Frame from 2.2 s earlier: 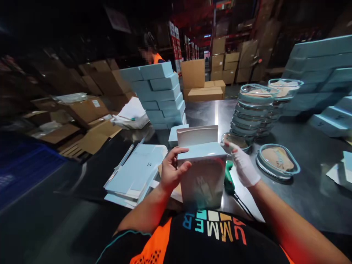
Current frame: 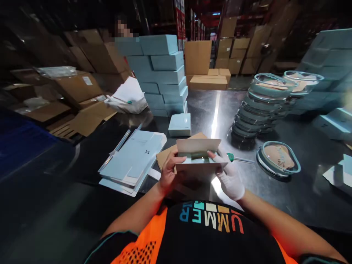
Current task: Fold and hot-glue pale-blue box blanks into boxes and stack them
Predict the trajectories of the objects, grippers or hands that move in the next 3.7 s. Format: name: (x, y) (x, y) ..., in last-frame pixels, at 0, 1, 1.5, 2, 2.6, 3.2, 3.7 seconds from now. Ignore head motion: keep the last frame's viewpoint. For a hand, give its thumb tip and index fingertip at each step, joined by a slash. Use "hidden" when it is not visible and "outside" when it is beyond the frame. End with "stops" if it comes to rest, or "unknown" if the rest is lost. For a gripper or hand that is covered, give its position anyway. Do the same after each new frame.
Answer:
pale-blue cardboard box: (199, 167) (189, 157) (196, 161) (194, 162) (197, 169) (195, 146) hidden
green hot glue gun: (229, 157) hidden hidden hidden (220, 156) stops
left hand: (185, 174)/(183, 161) (183, 154)/(175, 146) (197, 161)/(189, 150) (186, 156)/(181, 147) (192, 173)/(187, 163) (181, 155)/(175, 140) unknown

